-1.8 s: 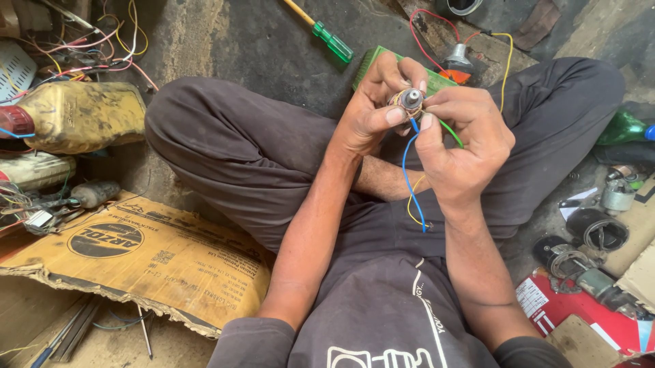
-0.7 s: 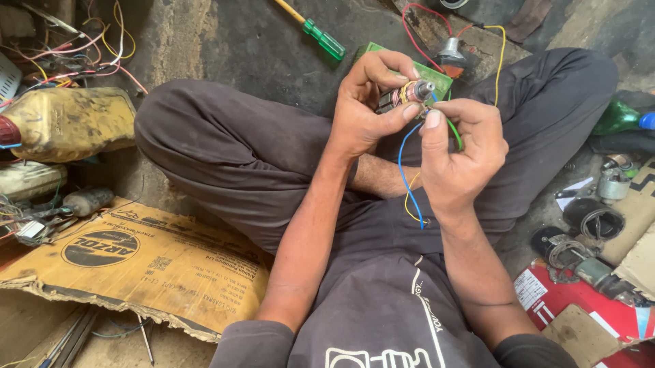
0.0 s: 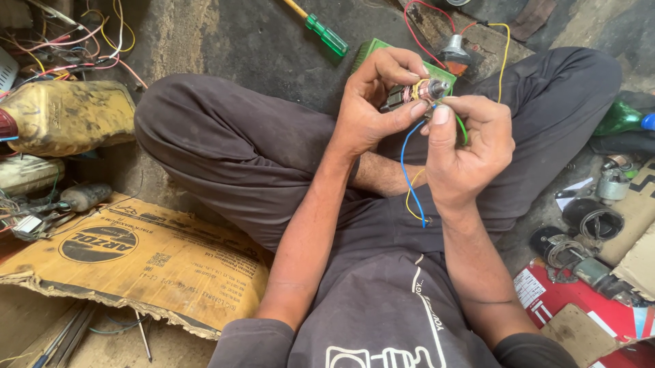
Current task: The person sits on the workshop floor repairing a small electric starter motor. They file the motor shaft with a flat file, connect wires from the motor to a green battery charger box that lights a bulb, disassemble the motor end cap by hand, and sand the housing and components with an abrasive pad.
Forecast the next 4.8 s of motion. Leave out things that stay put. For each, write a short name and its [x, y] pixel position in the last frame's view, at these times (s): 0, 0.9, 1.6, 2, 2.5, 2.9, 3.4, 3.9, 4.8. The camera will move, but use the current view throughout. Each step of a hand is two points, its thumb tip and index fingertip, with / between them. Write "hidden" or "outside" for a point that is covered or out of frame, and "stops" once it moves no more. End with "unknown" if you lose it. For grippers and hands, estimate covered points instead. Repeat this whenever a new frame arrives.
motor armature: [411, 94] [407, 88] [420, 80] [424, 78] [428, 71] [429, 67] [381, 335] [322, 181] outside
green battery box: [403, 66] [403, 66] [403, 66] [403, 66] [403, 66] [403, 66] [403, 66] [394, 57] hidden
green wire: [463, 129] hidden hidden hidden hidden hidden [522, 51] [499, 24] [499, 24]
blue wire: [404, 170] [406, 172] [413, 180] [413, 175] [413, 166] [409, 160] [409, 160] [409, 160] outside
left hand: [422, 110]/[409, 83] [409, 104]/[382, 88] [403, 106]/[380, 85] [394, 105]/[373, 82] [389, 104]/[372, 79] [386, 106]/[377, 76] [371, 353]/[401, 323] [303, 351]/[327, 346] [299, 26]/[292, 13]
right hand: [441, 107]/[456, 103] [438, 116]/[443, 114] [420, 108]/[426, 108] [419, 102]/[424, 104] [418, 101]/[422, 102] [432, 82]/[439, 84] outside [397, 100]/[420, 26] unknown

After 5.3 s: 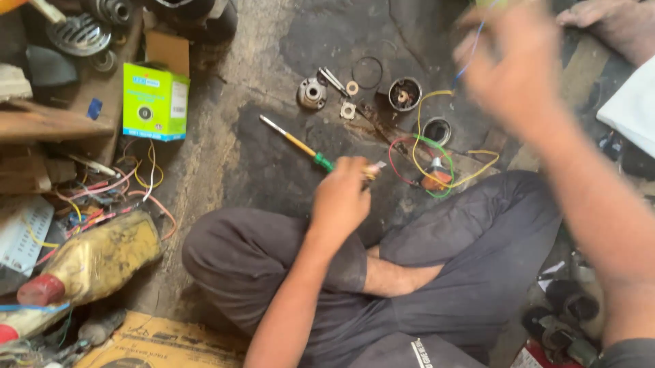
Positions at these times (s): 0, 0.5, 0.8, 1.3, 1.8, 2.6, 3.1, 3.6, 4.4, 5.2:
motor armature: [369, 173] [387, 201] [398, 218] [423, 257] stops
grey metal motor end cap: [403, 95] [401, 96] [399, 95] [430, 248] [438, 257] [455, 275] [465, 274] [465, 274] [464, 286] [454, 279]
left hand: [363, 190]/[363, 170] [352, 153]/[343, 146] [366, 163]/[351, 140] [428, 259]/[433, 192] [432, 283]/[448, 223] [451, 304]/[460, 242] [461, 299]/[470, 240] [466, 305]/[468, 242] [459, 302]/[472, 259] [456, 274]/[459, 257]
right hand: [443, 87]/[441, 73] [400, 116]/[410, 80] [392, 100]/[403, 64] [435, 262]/[443, 219] [456, 268]/[465, 253] [471, 263]/[477, 260] [499, 244]/[506, 237] [484, 278]/[499, 269] [489, 276]/[493, 268] [475, 295]/[483, 295]

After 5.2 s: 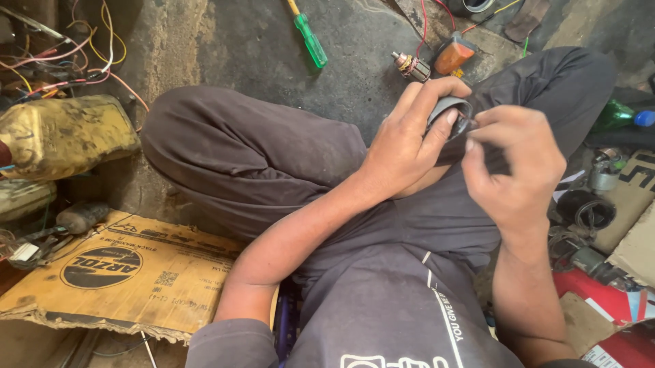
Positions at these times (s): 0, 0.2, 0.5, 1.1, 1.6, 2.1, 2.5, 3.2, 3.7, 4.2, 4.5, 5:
grey metal motor end cap: [450, 116] [453, 117] [454, 116] [447, 119] [447, 118] [429, 105] [443, 108] [450, 113] [444, 114] [447, 106] [455, 114] [440, 113]
left hand: [453, 116]/[460, 89] [457, 129]/[470, 100] [453, 142]/[473, 109] [446, 129]/[463, 102] [441, 133]/[466, 104] [442, 103]/[443, 75] [449, 136]/[444, 85] [445, 136]/[451, 81] [449, 123]/[445, 83] [420, 134]/[452, 68] [428, 140]/[461, 75] [421, 98]/[446, 78]
right hand: [475, 138]/[486, 132] [498, 125]/[461, 144] [488, 128]/[451, 155] [464, 145]/[465, 137] [475, 127]/[451, 143] [469, 120]/[475, 108] [431, 142]/[437, 120] [479, 133]/[483, 124] [463, 136]/[474, 133] [474, 147]/[496, 135] [429, 158]/[456, 127] [504, 123]/[499, 100]

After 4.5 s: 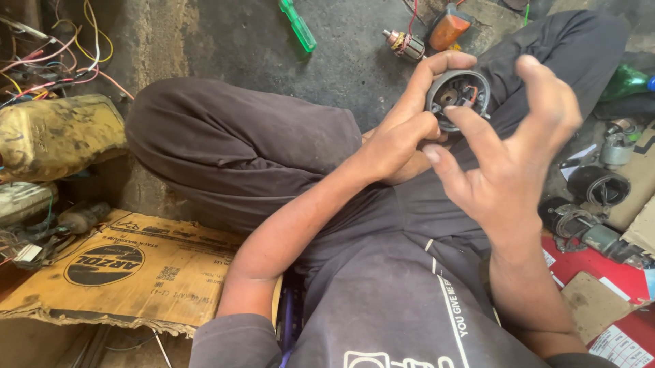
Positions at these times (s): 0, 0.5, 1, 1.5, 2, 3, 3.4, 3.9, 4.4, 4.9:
grey metal motor end cap: [457, 99] [443, 98] [469, 102] [479, 116] [537, 94] [497, 107] [476, 110] [479, 113] [478, 113] [491, 103]
left hand: [431, 127]/[463, 57] [423, 84]/[448, 62] [448, 55]/[500, 43] [436, 63]/[487, 71] [489, 122]/[503, 100] [475, 114]/[486, 104] [465, 113]/[479, 95] [468, 114]/[485, 96] [471, 113]/[488, 91] [464, 103]/[480, 87]
right hand: [432, 146]/[459, 113] [509, 106]/[504, 82] [452, 128]/[491, 81] [458, 142]/[503, 108] [582, 97]/[521, 106] [493, 127]/[516, 97] [468, 129]/[497, 94] [465, 132]/[498, 99] [467, 132]/[499, 98] [490, 120]/[517, 89]

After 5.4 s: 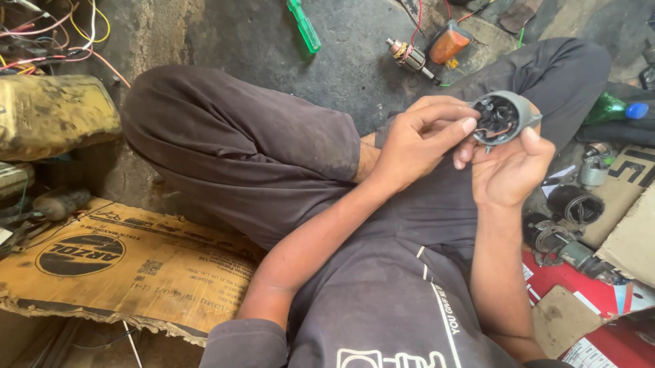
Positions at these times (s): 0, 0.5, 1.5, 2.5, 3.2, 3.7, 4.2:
grey metal motor end cap: [500, 118] [478, 121] [484, 119] [446, 132] [440, 136] [442, 134] [437, 136]
left hand: [465, 125]/[473, 119] [455, 131]/[459, 116] [462, 131]/[469, 118] [437, 135]/[445, 126] [430, 135]/[441, 132] [431, 133]/[442, 127] [430, 136]/[438, 132]
right hand: [533, 130]/[502, 110] [481, 143]/[492, 110] [516, 132]/[488, 107] [441, 149]/[461, 119] [432, 156]/[456, 122] [435, 152]/[459, 119] [430, 158]/[455, 123]

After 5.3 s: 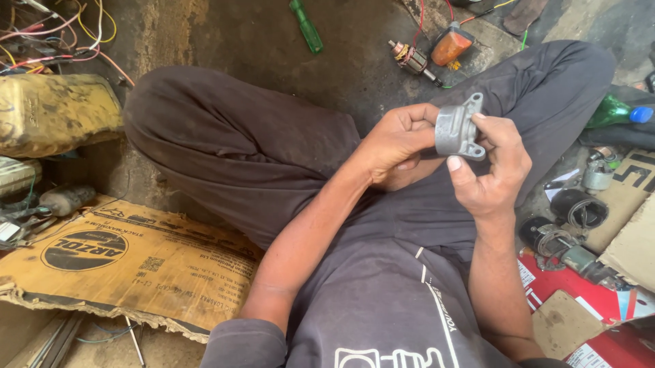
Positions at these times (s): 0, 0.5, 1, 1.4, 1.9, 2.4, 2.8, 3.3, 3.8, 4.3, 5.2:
grey metal motor end cap: [458, 130] [499, 115] [490, 121] [467, 126] [453, 133] [453, 132] [457, 131] [458, 131] [460, 129] [506, 117] [481, 125]
left hand: [446, 131]/[447, 129] [450, 122]/[463, 123] [462, 135]/[466, 121] [452, 135]/[462, 124] [447, 137]/[455, 128] [445, 139]/[450, 129] [448, 139]/[453, 129] [450, 137]/[455, 126] [450, 134]/[455, 123] [408, 86]/[399, 85] [405, 102]/[418, 37]
right hand: [450, 155]/[478, 117] [524, 137]/[500, 110] [518, 142]/[503, 105] [472, 152]/[485, 114] [446, 157]/[469, 122] [448, 155]/[470, 120] [453, 154]/[473, 119] [455, 154]/[476, 117] [456, 152]/[480, 115] [539, 129]/[495, 118] [507, 124]/[467, 126]

